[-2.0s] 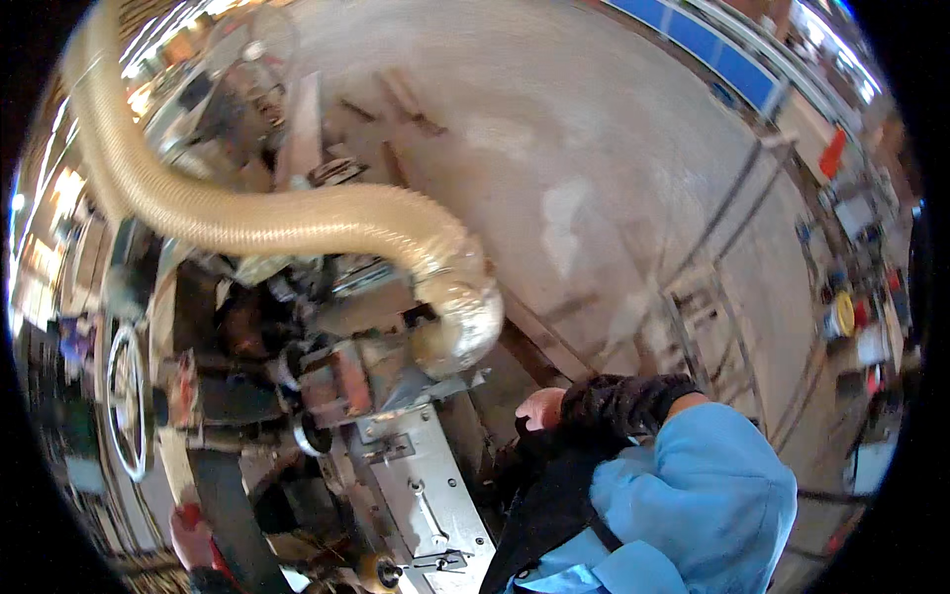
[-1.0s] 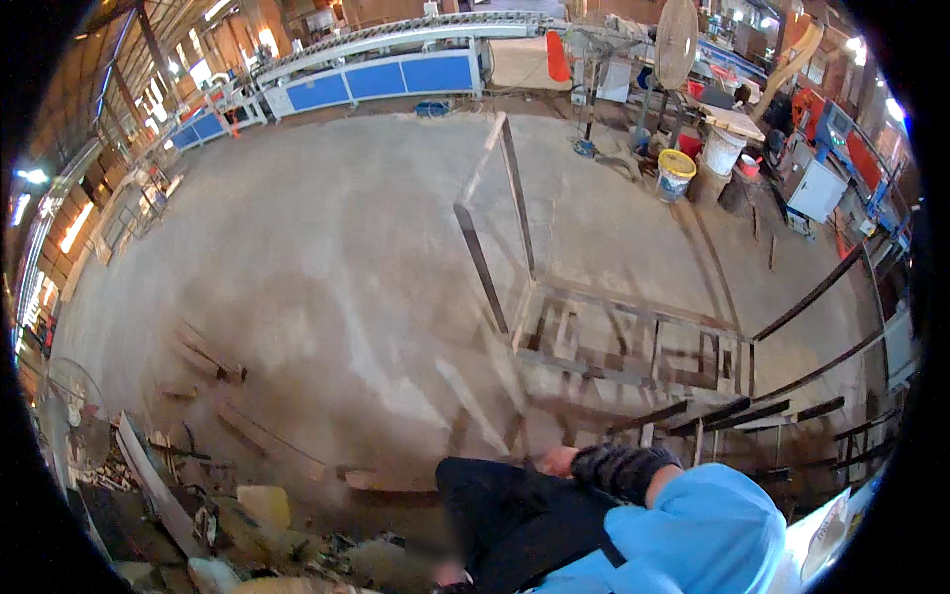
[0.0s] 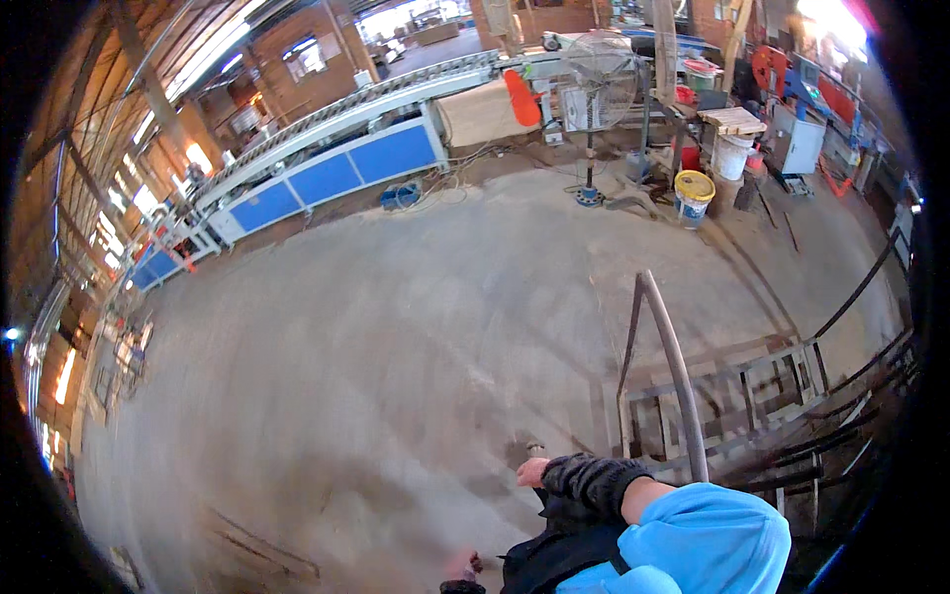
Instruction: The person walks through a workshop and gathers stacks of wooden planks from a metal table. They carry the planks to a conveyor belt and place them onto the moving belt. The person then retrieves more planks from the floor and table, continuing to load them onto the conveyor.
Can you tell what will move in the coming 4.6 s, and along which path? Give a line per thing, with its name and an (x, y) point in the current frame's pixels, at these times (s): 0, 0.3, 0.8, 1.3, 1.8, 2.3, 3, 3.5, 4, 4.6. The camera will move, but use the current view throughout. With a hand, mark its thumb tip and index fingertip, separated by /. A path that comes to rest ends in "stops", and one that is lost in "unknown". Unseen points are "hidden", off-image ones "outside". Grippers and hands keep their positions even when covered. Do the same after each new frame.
left hand: (470, 547)/(472, 545) (471, 479)/(475, 481) (478, 348)/(481, 356) (516, 237)/(514, 243) (619, 235)/(613, 239) (701, 212)/(694, 214) (780, 221)/(777, 224) (808, 216)/(807, 214) (846, 228)/(845, 228) (878, 242)/(876, 242)
right hand: (524, 484)/(521, 483) (538, 425)/(543, 425) (562, 318)/(561, 315) (594, 360)/(595, 368) (683, 286)/(681, 288) (729, 297)/(727, 302) (827, 256)/(825, 260) (835, 291)/(834, 295) (863, 287)/(862, 293) (892, 282)/(890, 288)

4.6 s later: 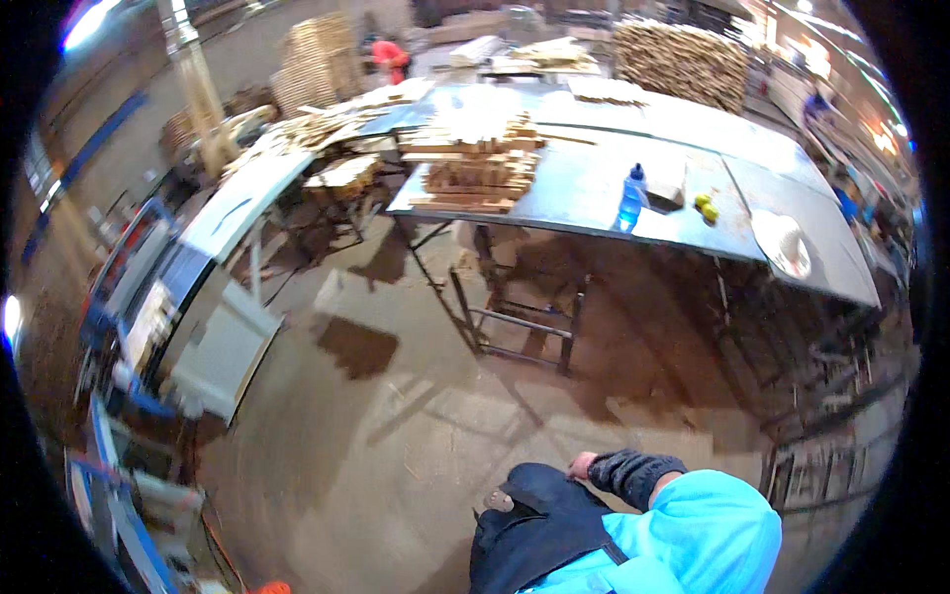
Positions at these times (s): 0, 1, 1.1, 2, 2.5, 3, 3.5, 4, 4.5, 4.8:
left hand: (483, 559)/(483, 561) (376, 395)/(376, 399) (367, 372)/(368, 376) (335, 262)/(338, 267) (351, 250)/(349, 256) (379, 168)/(383, 172) (396, 140)/(398, 145) (403, 116)/(401, 122) (394, 118)/(386, 121) (393, 118)/(391, 122)
right hand: (570, 478)/(574, 474) (408, 301)/(412, 304) (386, 293)/(391, 297) (388, 214)/(389, 211) (395, 195)/(397, 197) (417, 163)/(418, 165) (428, 132)/(433, 138) (439, 116)/(444, 122) (433, 109)/(438, 113) (428, 104)/(436, 105)

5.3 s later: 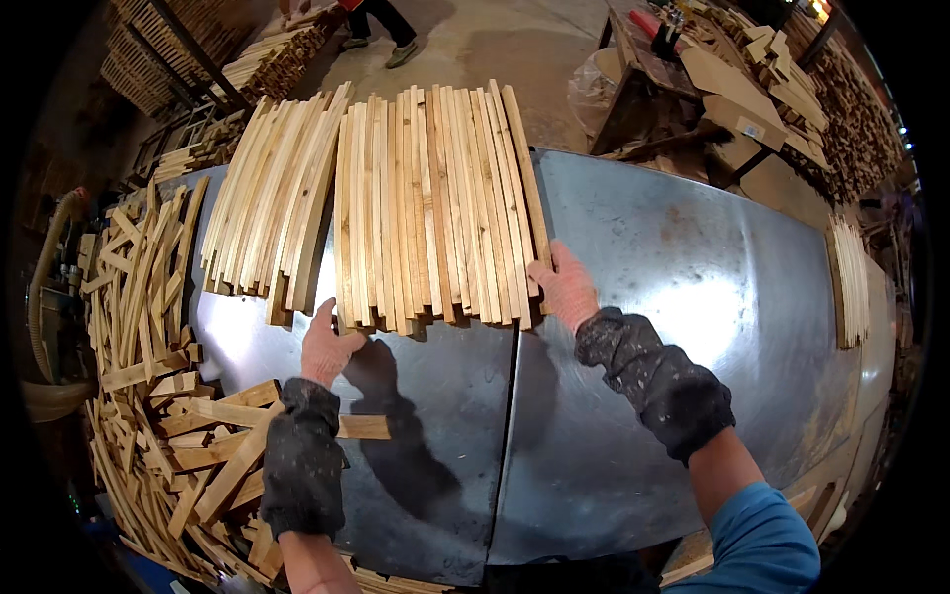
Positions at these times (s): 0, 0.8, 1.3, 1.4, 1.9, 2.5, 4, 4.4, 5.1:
large batch of wooden planks: (438, 205) (551, 350) (609, 490) (609, 494) (617, 501) (606, 487) outside outside outside
left hand: (361, 332)/(340, 310) (481, 484)/(457, 444) (498, 561)/(491, 533) (499, 566)/(491, 534) (568, 572)/(567, 547) (507, 495)/(477, 465) outside outside outside
right hand: (530, 268)/(549, 245) (634, 401)/(637, 390) (643, 528)/(652, 511) (643, 530)/(651, 512) (641, 516)/(651, 496) (651, 499)/(678, 476) outside/(603, 591) outside outside

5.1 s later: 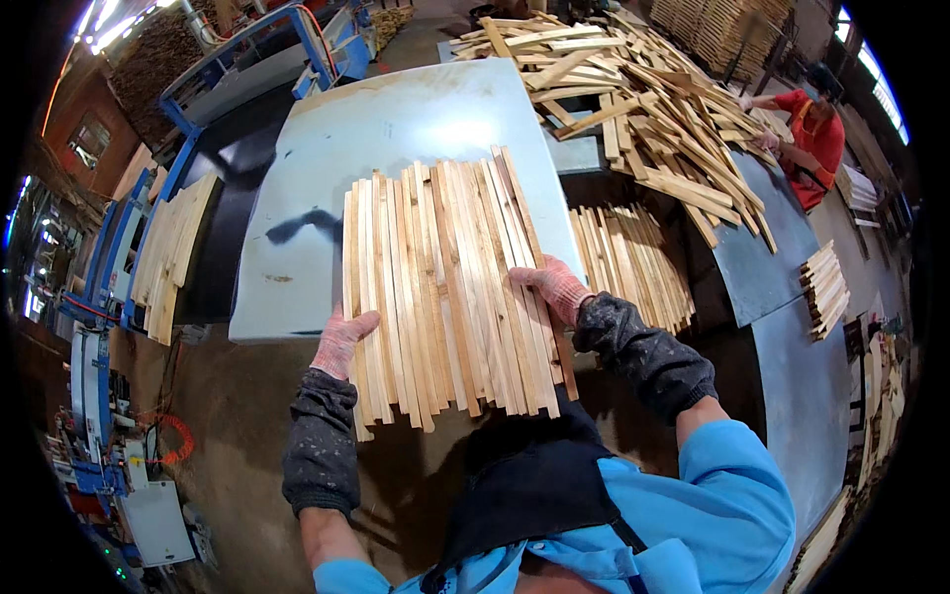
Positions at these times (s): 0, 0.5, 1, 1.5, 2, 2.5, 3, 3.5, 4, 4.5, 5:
large batch of wooden planks: (448, 287) (450, 273) (440, 268) (446, 268) (432, 262) (422, 264) (443, 264) (425, 269) stops
small bunch of wooden planks: hidden hidden hidden hidden (527, 270) (564, 263) (573, 263) stops
pale wooden plank: hidden hidden hidden hidden hidden hidden hidden hidden (442, 256) (428, 259) (347, 321)
left hand: (376, 313)/(369, 294) (392, 287)/(368, 269) (379, 289)/(340, 274) (396, 289)/(347, 266) (437, 311)/(401, 270) (436, 317)/(399, 276) (460, 311)/(419, 267) (454, 321)/(406, 277) (458, 308)/(415, 273) (444, 298)/(407, 274) (354, 362)/(363, 334)
right hand: (512, 271)/(522, 268) (518, 262)/(522, 247) (506, 264)/(508, 247) (512, 265)/(524, 249) (516, 252)/(533, 248) (543, 221)/(569, 197) (443, 142)/(433, 130) (419, 136)/(414, 116) (423, 131)/(439, 93) (514, 233)/(525, 209) (493, 272)/(499, 259)

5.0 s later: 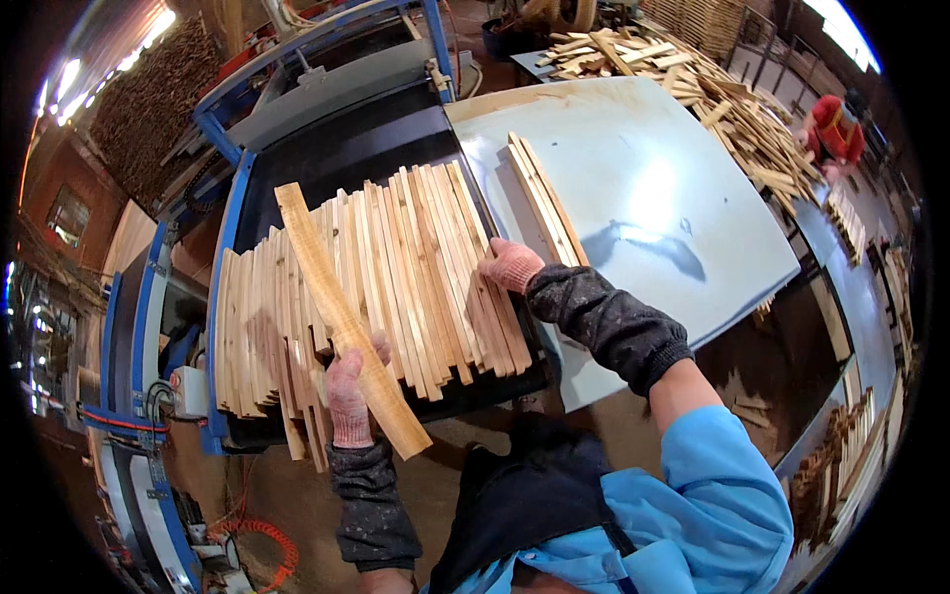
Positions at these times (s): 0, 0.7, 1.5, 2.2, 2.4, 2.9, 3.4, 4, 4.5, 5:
pale wooden plank: (344, 319) (300, 418) (331, 391) (348, 389) (367, 372) (382, 365) (378, 361) (372, 354) (379, 348) (374, 357)
left hand: (350, 351)/(367, 336) (310, 448)/(318, 416) (344, 426)/(350, 398) (361, 422)/(378, 403) (393, 399)/(389, 378) (404, 378)/(384, 348) (384, 363)/(390, 356) (380, 371)/(385, 359) (395, 365)/(401, 346) (393, 403)/(414, 391)
right hand: (489, 263)/(495, 253) (546, 269)/(539, 242) (456, 366)/(431, 328) (460, 362)/(434, 330) (463, 359)/(439, 330) (421, 342)/(420, 307) (419, 416)/(413, 382) (451, 387)/(448, 355) (414, 427)/(406, 392) (410, 474)/(391, 438)

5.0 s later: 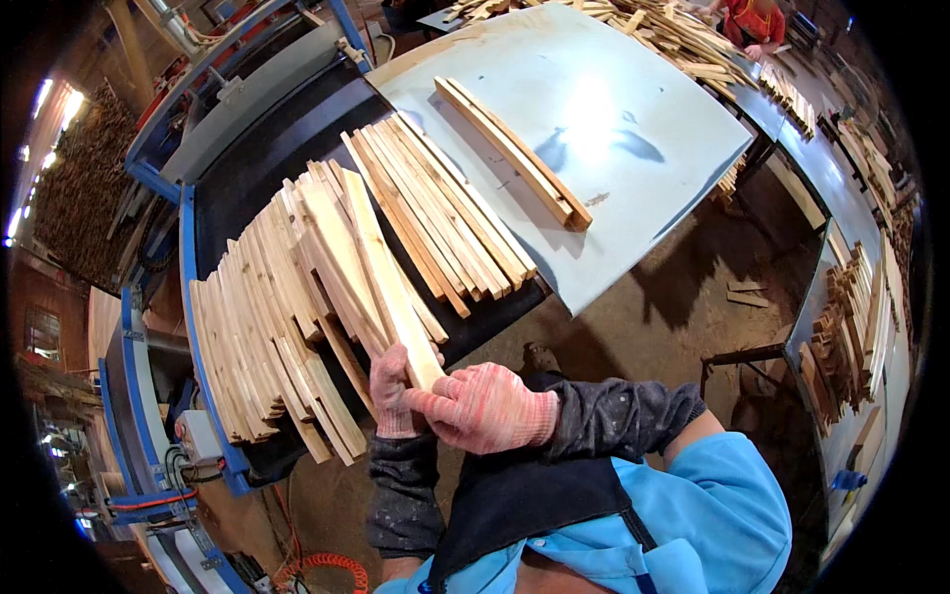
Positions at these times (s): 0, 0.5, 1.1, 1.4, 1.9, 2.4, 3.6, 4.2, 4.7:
small bunch of wooden planks: (514, 150) (514, 150) (501, 151) (455, 186) (461, 200) (466, 204) (525, 165) (556, 158) (552, 151)
pale wooden plank: (364, 315) (329, 329) (332, 329) (329, 333) (321, 330) (328, 331) (375, 221) (538, 169) (544, 162)
left hand: (397, 356)/(415, 340) (359, 344)/(324, 313) (354, 333)/(319, 314) (351, 338)/(319, 332) (337, 347)/(316, 344) (345, 338)/(310, 334) (402, 242)/(387, 246) (570, 187)/(541, 180) (261, 324)/(243, 327)
right hand: (440, 427)/(407, 392) (473, 323)/(473, 276) (512, 169)/(519, 165) (471, 207)/(478, 202) (459, 207)/(470, 209) (464, 209)/(467, 202) (529, 160)/(534, 165) (541, 157)/(558, 139) (541, 168)/(545, 126)

